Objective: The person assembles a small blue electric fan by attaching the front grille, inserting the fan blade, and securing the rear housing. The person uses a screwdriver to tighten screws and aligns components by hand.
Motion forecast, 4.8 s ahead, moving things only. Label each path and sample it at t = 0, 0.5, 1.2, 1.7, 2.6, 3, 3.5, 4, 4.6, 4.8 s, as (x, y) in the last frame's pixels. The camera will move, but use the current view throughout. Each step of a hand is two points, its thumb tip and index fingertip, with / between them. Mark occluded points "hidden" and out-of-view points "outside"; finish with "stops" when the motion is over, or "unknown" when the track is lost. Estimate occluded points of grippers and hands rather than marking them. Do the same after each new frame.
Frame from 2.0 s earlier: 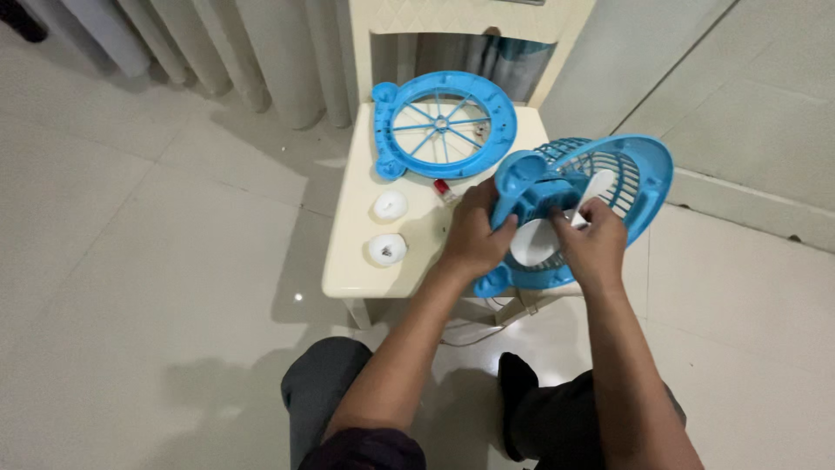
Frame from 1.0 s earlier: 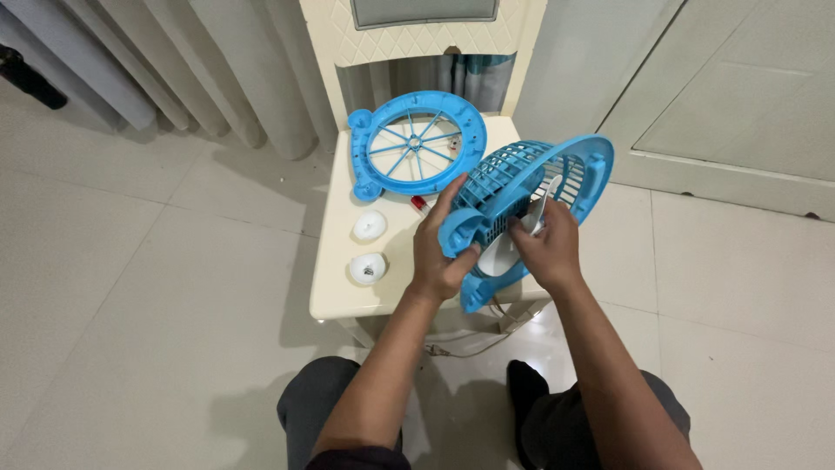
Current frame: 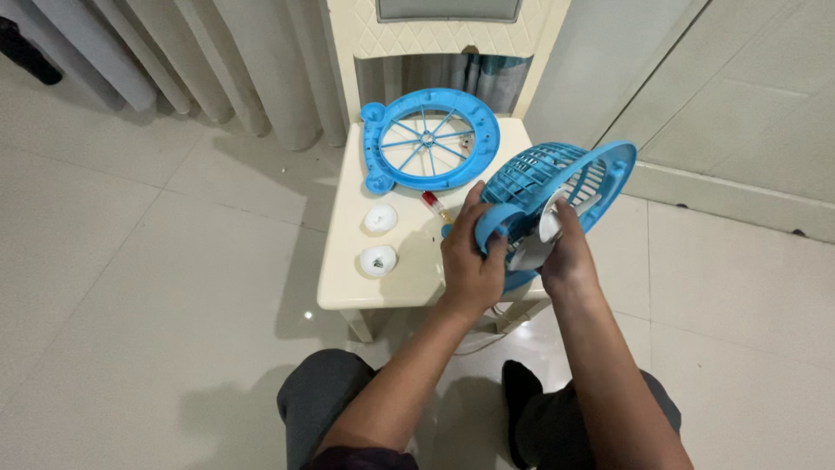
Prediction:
blue fan cage housing with motor: (548, 209) (554, 191) (542, 202) (533, 209) (518, 213) (520, 211) (523, 212) (566, 189) (561, 212) (517, 215)
white three-blade fan propeller: (544, 232) (550, 226) (538, 226) (531, 226) (514, 210) (518, 209) (518, 211) (536, 188) (508, 206) (505, 210)
left hand: (497, 228)/(490, 202) (491, 234)/(484, 203) (451, 207)/(455, 201) (450, 201)/(453, 199) (433, 206)/(439, 213) (431, 204)/(402, 202) (521, 223)/(525, 210) (536, 211)/(547, 180) (487, 238)/(509, 207) (483, 238)/(484, 207)
right hand: (565, 204)/(543, 198) (549, 207)/(539, 205) (535, 231)/(520, 222) (541, 239)/(535, 212) (524, 249)/(537, 222) (577, 229)/(586, 210) (577, 226)/(574, 227) (617, 236)/(648, 216) (628, 320)/(633, 211) (624, 253)/(616, 194)

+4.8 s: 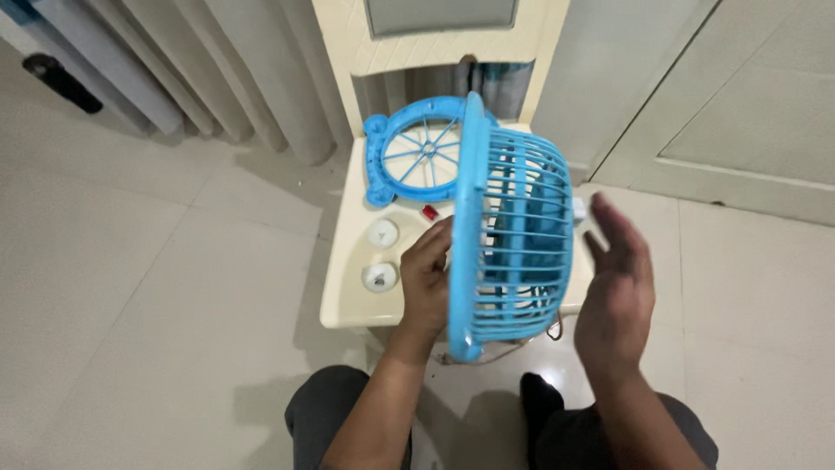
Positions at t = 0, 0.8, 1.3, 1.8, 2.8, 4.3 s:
blue fan cage housing with motor: (509, 232) (493, 250) (503, 246) (522, 227) (549, 252) (542, 245)
white three-blade fan propeller: (494, 228) (489, 239) (486, 245) (510, 231) (543, 249) (537, 243)
left hand: (474, 257)/(474, 225) (474, 269)/(475, 234) (499, 265)/(490, 225) (518, 240)/(510, 222) (560, 244)/(546, 236) (549, 248)/(568, 229)
right hand: (615, 275)/(612, 207) (529, 303)/(563, 202) (519, 163)/(515, 179) (503, 235)/(570, 183) (595, 280)/(566, 251) (577, 288)/(551, 261)

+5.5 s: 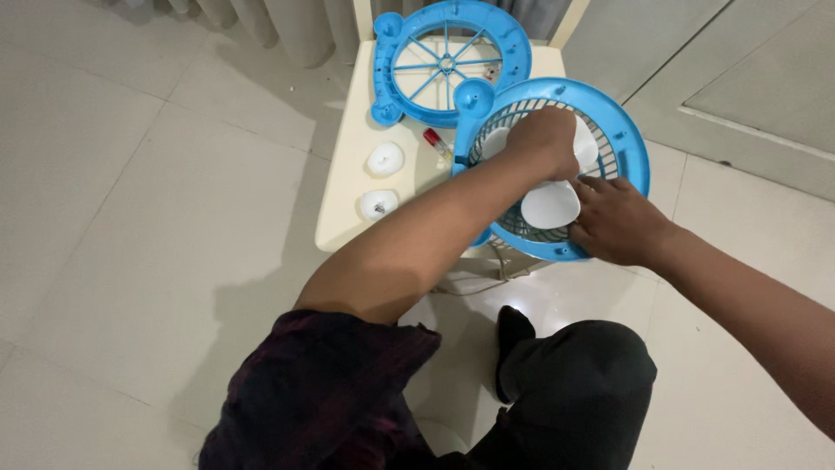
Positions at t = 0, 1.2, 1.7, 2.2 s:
left hand: (564, 174)/(559, 150) (547, 184)/(543, 169) (567, 176)/(571, 169) (555, 184)/(560, 179)

